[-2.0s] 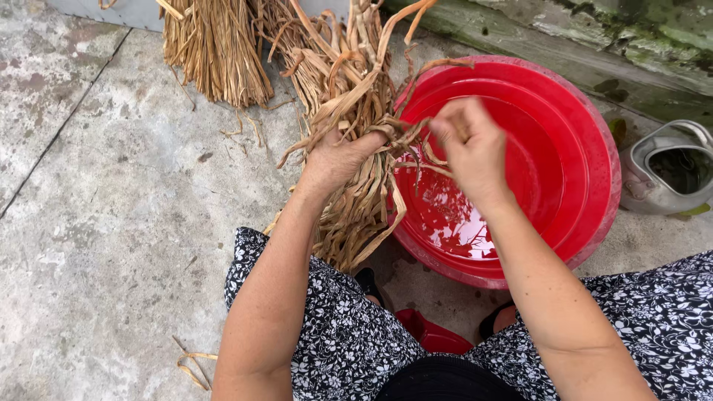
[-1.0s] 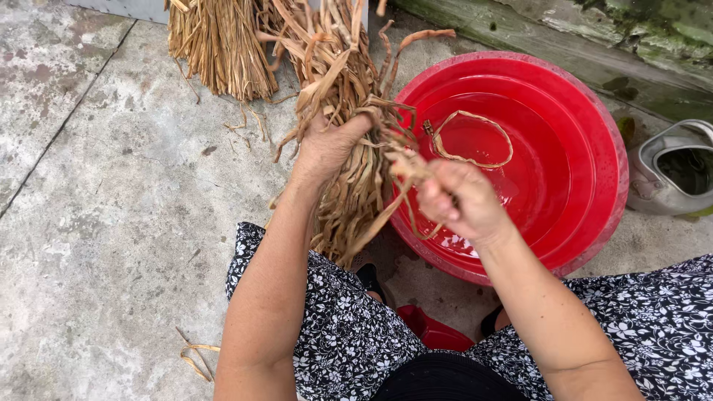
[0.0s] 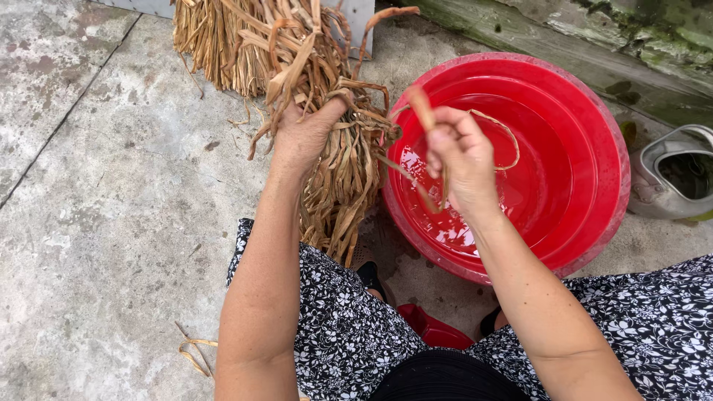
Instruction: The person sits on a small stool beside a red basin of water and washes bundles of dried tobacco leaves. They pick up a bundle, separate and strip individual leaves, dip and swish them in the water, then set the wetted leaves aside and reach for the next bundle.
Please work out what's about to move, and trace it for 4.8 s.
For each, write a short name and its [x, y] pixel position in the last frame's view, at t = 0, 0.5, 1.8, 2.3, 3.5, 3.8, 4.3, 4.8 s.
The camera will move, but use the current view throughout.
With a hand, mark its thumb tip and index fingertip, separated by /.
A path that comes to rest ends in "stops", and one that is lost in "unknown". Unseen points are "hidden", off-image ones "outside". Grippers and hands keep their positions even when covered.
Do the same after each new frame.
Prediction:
large bundle of dried leaves: [329, 117] [326, 120] [303, 128] [204, 155] [308, 125] [320, 122] stops
thin twisted dried leaf strand: [428, 156] [400, 126] [394, 157] [429, 155] [389, 270] [384, 282] [342, 249] [385, 281]
left hand: [347, 99]/[330, 75] [358, 125]/[320, 88] [306, 146]/[304, 107] [192, 161]/[179, 112] unknown
right hand: [435, 137]/[433, 124] [407, 125]/[405, 129] [401, 132]/[393, 141] [446, 130]/[447, 142] [395, 257]/[402, 256] [395, 262]/[401, 260] [349, 234]/[349, 220] [386, 243]/[380, 232]

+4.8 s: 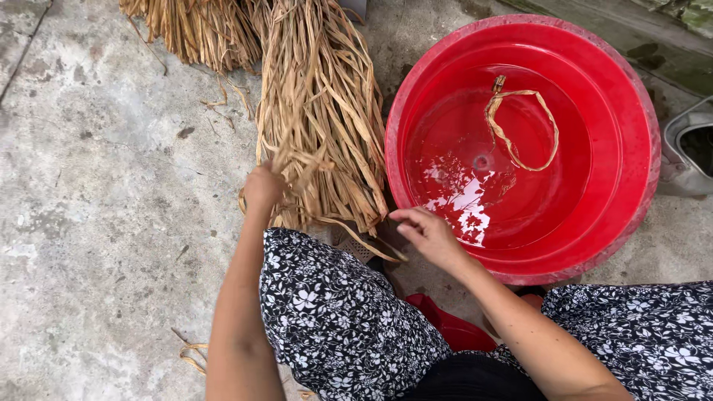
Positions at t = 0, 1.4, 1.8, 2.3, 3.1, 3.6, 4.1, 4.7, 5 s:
small bunch of long dried leaves: hidden [603, 137] [471, 143] [512, 122] [516, 130] [515, 143] [484, 138] [479, 137] [475, 134]
left hand: [285, 172]/[281, 165] [434, 228]/[428, 211] [429, 203]/[425, 191] [320, 116]/[291, 86] outside [463, 143]/[424, 121] [459, 191]/[459, 193] [480, 179]/[479, 196] [479, 209]/[468, 227]
right hand: [399, 229]/[392, 217] [595, 139]/[586, 142] [454, 196]/[450, 198] [480, 201]/[482, 184] [491, 168]/[480, 169] [507, 179]/[504, 176] [472, 168]/[467, 171] [470, 170]/[456, 181] [462, 178]/[458, 180]

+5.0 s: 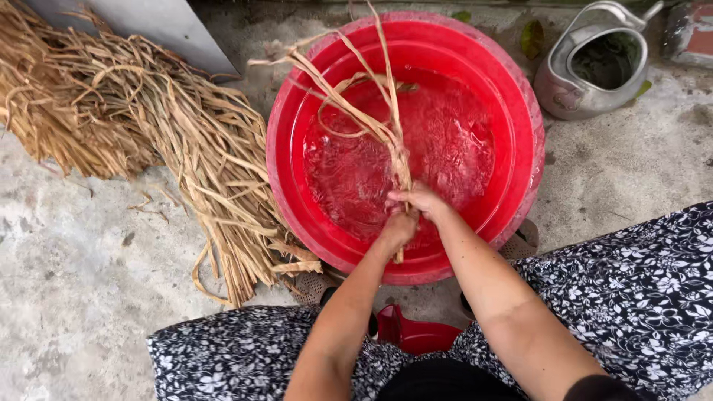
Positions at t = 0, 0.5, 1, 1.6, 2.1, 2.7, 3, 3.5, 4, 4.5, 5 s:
looped dried leaf strand: [348, 85] [348, 85] [348, 85] [400, 116] [443, 142] [401, 159] [419, 156] [390, 175] hidden hidden hidden
small bunch of long dried leaves: [384, 134] [408, 190] [292, 135] [356, 133] [364, 132] [370, 139] [380, 143] [326, 149] [406, 164] [359, 164] [414, 169]
left hand: [421, 204]/[421, 224] [349, 250]/[352, 268] [304, 184]/[310, 178] [374, 201]/[372, 182] [376, 192]/[381, 182] [399, 201]/[400, 207] [406, 212]/[409, 220] [340, 198]/[350, 213] [420, 246]/[417, 263] [338, 218]/[344, 223] [412, 235]/[413, 249]
right hand: [388, 182]/[388, 184] [470, 125]/[462, 124] [366, 161]/[368, 128] [386, 200]/[392, 207] [512, 72]/[503, 94] [391, 170]/[379, 177] [412, 161]/[404, 175] [488, 124]/[456, 137] [421, 164]/[414, 164] [459, 131]/[427, 145] [403, 165]/[401, 160]

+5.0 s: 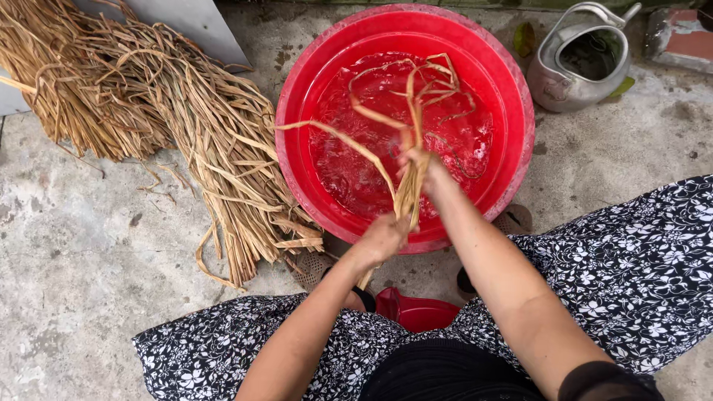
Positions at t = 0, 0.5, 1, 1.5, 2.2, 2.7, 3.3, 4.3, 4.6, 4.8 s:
small bunch of long dried leaves: [412, 150] [337, 112] [369, 119] [387, 131] [374, 126] [386, 155] [369, 136] [352, 159] [376, 171] [384, 181]
left hand: [409, 209]/[410, 226] [353, 150]/[359, 146] [374, 187]/[371, 185] [430, 216]/[422, 224] [348, 191]/[356, 193] [369, 218]/[370, 228] [349, 197]/[350, 205] [341, 199]/[349, 199] [372, 223]/[373, 229] [343, 234]/[346, 243]
right hand: [401, 148]/[400, 145] [405, 161]/[422, 140] [437, 146]/[446, 150] [396, 174]/[391, 174] [402, 134]/[379, 154] [450, 144]/[437, 147] [345, 176]/[347, 198] [356, 169]/[358, 191] [378, 165]/[378, 171] [435, 141]/[429, 147]

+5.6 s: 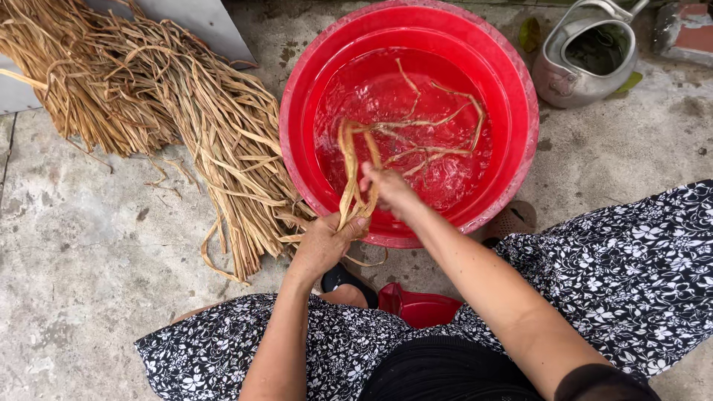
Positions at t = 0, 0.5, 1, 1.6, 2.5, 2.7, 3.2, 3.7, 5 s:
small bunch of long dried leaves: [359, 156] [329, 159] [368, 169] [330, 156] [306, 169] [299, 150] [378, 165] [365, 186] [368, 130]
left hand: [361, 219]/[362, 224] [279, 214]/[289, 211] [374, 235]/[367, 239] [301, 203]/[310, 215] [222, 219]/[234, 215] [270, 186]/[275, 180] [376, 219]/[384, 219] [247, 232]/[263, 223] [376, 189]/[368, 185]
right hand: [366, 164]/[365, 189] [497, 116]/[476, 124] [362, 173]/[362, 188] [420, 134]/[416, 141] [485, 123]/[470, 134] [419, 130]/[398, 165] [372, 153]/[364, 153] [516, 97]/[494, 97] [382, 190]/[387, 170]

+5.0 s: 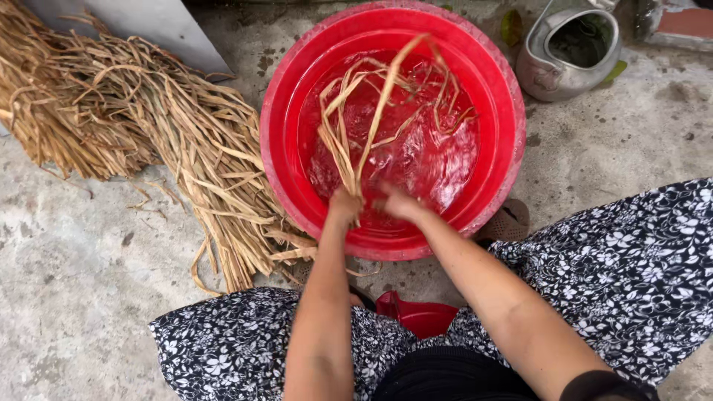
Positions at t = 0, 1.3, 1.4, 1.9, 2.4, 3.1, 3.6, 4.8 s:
small bunch of long dried leaves: [351, 134] [366, 118] [372, 119] [347, 116] [351, 118] [348, 126] [356, 140] [361, 145]
left hand: [364, 192]/[355, 188] [414, 176]/[413, 170] [416, 175]/[418, 172] [365, 159]/[386, 152] [373, 165]/[394, 162] [379, 157]/[388, 155] [398, 205]/[397, 206] [348, 201]/[361, 203]
right hand: [369, 193]/[373, 171] [381, 153]/[382, 163] [388, 141]/[384, 158] [370, 146]/[369, 134] [375, 161]/[376, 140] [380, 165]/[376, 145] [384, 196]/[383, 197] [416, 130]/[387, 149]

